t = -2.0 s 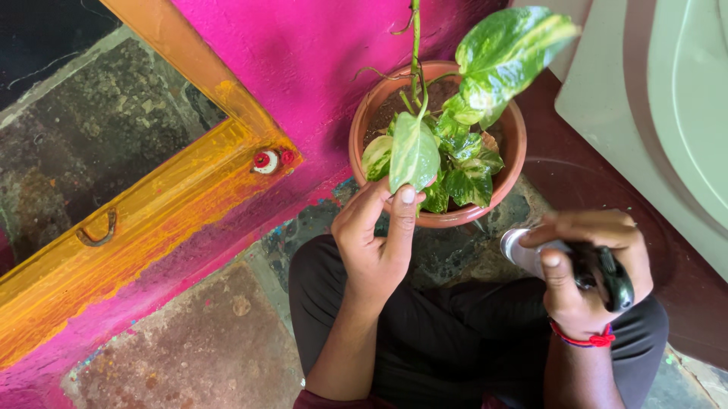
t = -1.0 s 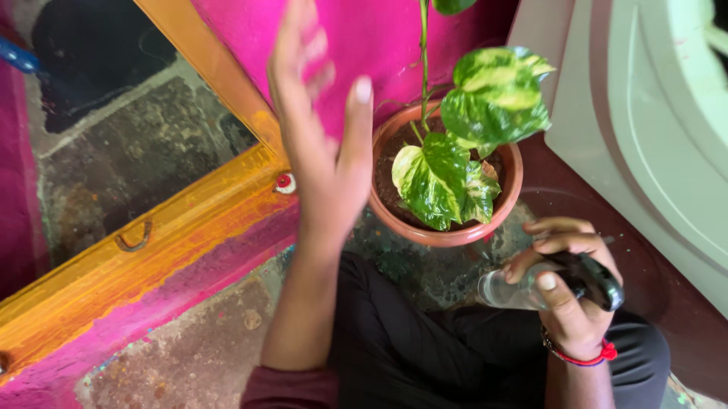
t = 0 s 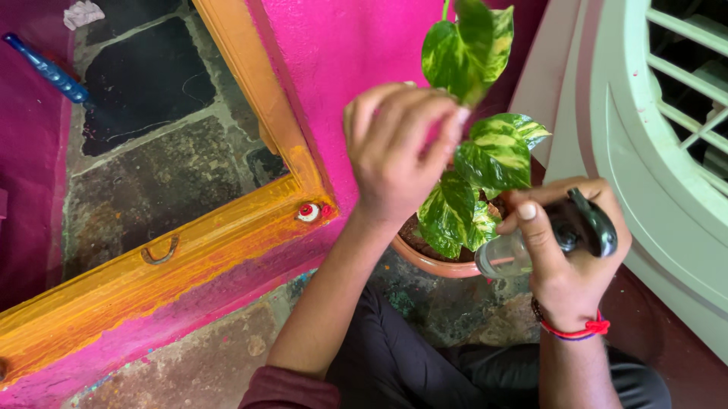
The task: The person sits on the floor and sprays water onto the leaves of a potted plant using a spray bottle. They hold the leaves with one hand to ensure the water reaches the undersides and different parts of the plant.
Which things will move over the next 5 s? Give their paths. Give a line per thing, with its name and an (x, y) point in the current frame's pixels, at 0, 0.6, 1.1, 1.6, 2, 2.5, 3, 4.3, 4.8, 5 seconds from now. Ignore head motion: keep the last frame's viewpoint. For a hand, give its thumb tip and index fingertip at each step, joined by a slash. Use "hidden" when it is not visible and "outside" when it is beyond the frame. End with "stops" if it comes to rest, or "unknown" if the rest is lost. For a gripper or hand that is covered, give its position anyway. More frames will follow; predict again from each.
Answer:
clear spray bottle with black trigger: (544, 241) (526, 244) (520, 223) (535, 219) (545, 251) (514, 250) (541, 275) (511, 335) (513, 340) (501, 326)
left hand: (456, 112)/(441, 105) (398, 90)/(393, 82) (401, 103)/(399, 95) (440, 93)/(423, 76) (473, 56)/(446, 62) (426, 102)/(434, 85) (312, 253)/(312, 240) (453, 276)/(453, 275) (451, 265)/(448, 269) (452, 265)/(452, 265)
right hand: (522, 202)/(545, 202) (500, 207)/(517, 204) (493, 184)/(518, 180) (515, 178)/(538, 185) (530, 211)/(547, 214) (492, 218)/(504, 216) (527, 252)/(539, 244) (489, 334)/(501, 303) (491, 333)/(503, 300) (483, 322)/(488, 292)

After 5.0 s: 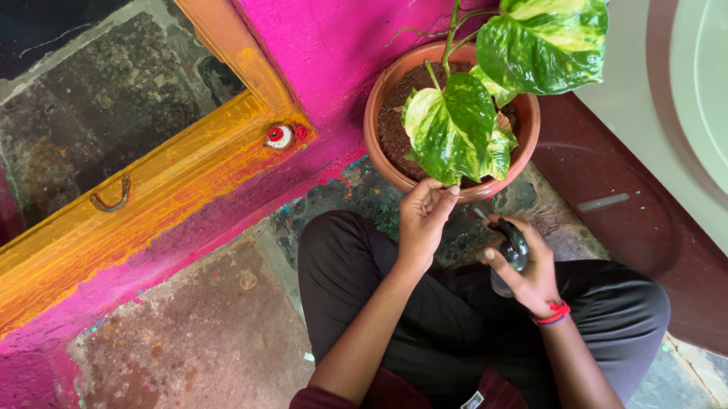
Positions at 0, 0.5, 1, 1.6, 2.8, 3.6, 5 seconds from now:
clear spray bottle with black trigger: (508, 257) (479, 227) (475, 229) (473, 232) (475, 232) (519, 237) (516, 238)
left hand: (455, 190)/(454, 190) (456, 189)/(457, 192) (449, 186)/(454, 195) (446, 187)/(455, 193) (440, 189)/(458, 191) (458, 198)/(458, 190) (456, 195)/(453, 194)
right hand: (488, 253)/(496, 219) (456, 222)/(464, 191) (454, 220)/(458, 198) (453, 219)/(457, 198) (454, 219)/(456, 201) (507, 214)/(511, 193) (501, 217)/(505, 197)

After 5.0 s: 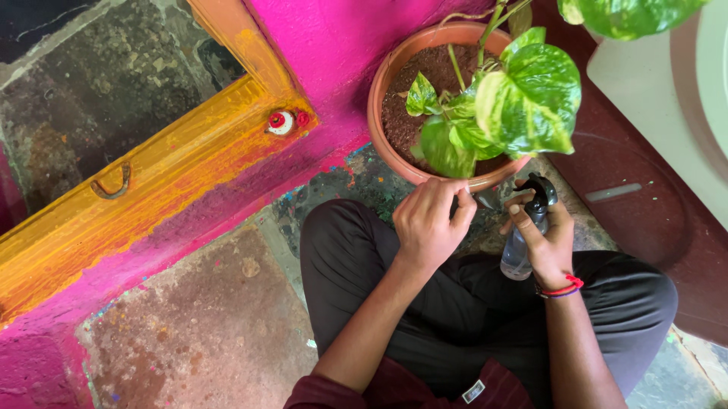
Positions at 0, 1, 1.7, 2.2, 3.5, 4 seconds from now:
clear spray bottle with black trigger: (527, 229) (518, 232) (534, 234) (578, 211) (577, 221) (575, 213)
left hand: (465, 186)/(462, 184) (255, 293)/(248, 274) (293, 241)/(290, 231) (463, 150)/(443, 102) (449, 132)/(449, 110) (456, 134)/(452, 111)
right hand: (511, 208)/(516, 187) (507, 211)/(509, 197) (523, 214)/(527, 206) (564, 212)/(575, 147) (543, 216)/(552, 192) (542, 210)/(551, 181)

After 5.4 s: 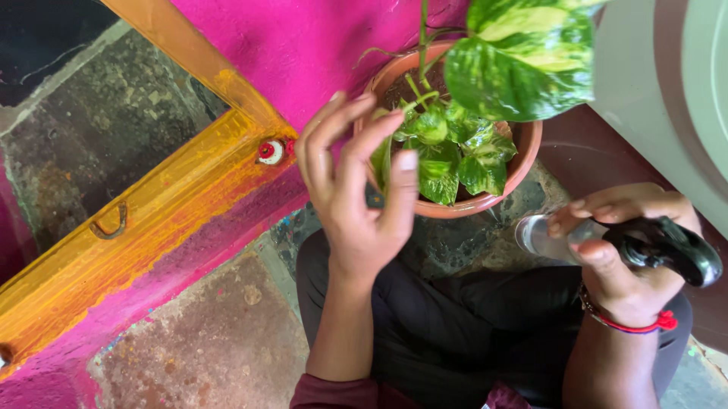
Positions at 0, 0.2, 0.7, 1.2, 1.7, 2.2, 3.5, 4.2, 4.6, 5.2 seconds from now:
clear spray bottle with black trigger: (603, 241) (613, 244) (610, 238) (565, 253) (571, 242) (624, 235) (599, 234) (602, 236) (608, 232) (616, 236)
left hand: (407, 149)/(394, 115) (494, 122)/(478, 63) (434, 140)/(407, 109) (438, 148)/(426, 120) (442, 155)/(438, 124) (283, 209)/(314, 168) (356, 106)/(329, 64) (386, 52)/(370, 42) (488, 111)/(458, 37) (461, 122)/(411, 80)
right hand: (584, 252)/(612, 218) (595, 263)/(626, 204) (582, 257)/(608, 191) (521, 243)/(541, 224) (549, 253)/(572, 209) (602, 231)/(641, 188) (577, 219)/(598, 183) (580, 220)/(602, 189) (580, 220)/(612, 175) (585, 226)/(607, 181)

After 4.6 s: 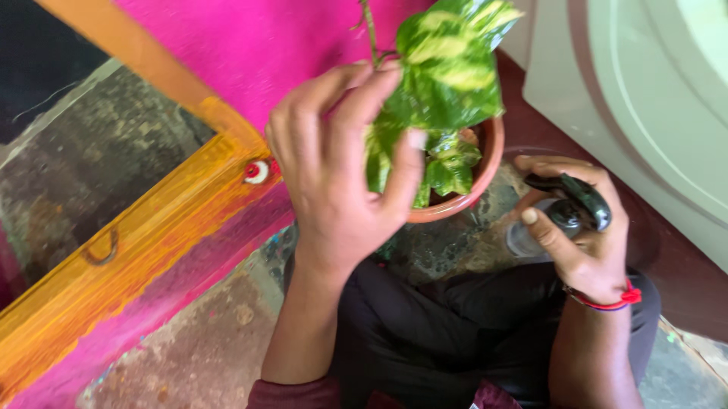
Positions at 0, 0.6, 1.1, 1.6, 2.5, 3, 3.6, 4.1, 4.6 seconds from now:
clear spray bottle with black trigger: (549, 223) (555, 226) (563, 240) (549, 229) (489, 224) (496, 236) (513, 247) (518, 244) (515, 222)
left hand: (423, 125)/(387, 70) (409, 136)/(364, 104) (434, 166)/(405, 121) (469, 183)/(464, 157) (455, 168)/(477, 130) (470, 173)/(484, 134) (486, 173)/(504, 129) (484, 169)/(501, 127) (445, 171)/(456, 132)
right hand: (526, 214)/(547, 174) (530, 219)/(544, 179) (541, 235)/(555, 199) (523, 229)/(530, 203) (467, 219)/(488, 187) (476, 223)/(493, 195) (480, 225)/(508, 212) (479, 224)/(518, 216) (503, 219)/(528, 197)

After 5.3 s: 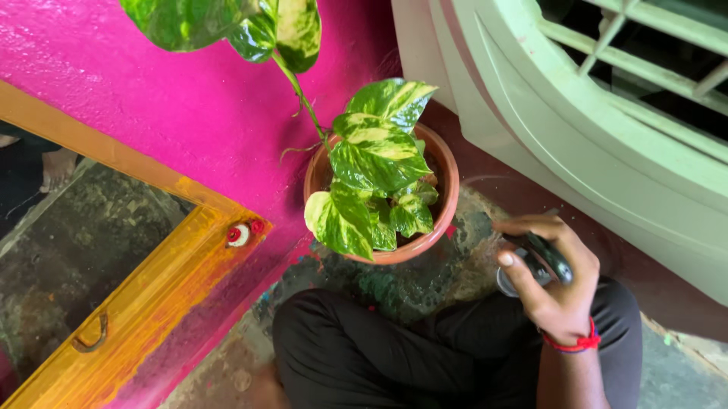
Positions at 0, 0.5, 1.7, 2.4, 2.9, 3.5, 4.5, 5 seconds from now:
clear spray bottle with black trigger: (526, 267) (520, 258) (501, 255) (481, 258) (461, 258) (473, 251) (471, 246) (503, 230)
left hand: (252, 313)/(259, 310) (276, 343)/(295, 331) (495, 305)/(489, 278) (413, 223)/(406, 204) (406, 225)/(409, 217) (407, 225)/(415, 206) (408, 224)/(410, 195) (485, 282)/(472, 286)
right hand: (501, 248)/(515, 227) (487, 240)/(499, 218) (530, 276)/(490, 192) (460, 268)/(459, 209) (438, 254)/(436, 230) (451, 255)/(447, 232) (450, 240)/(450, 219) (480, 221)/(484, 195)

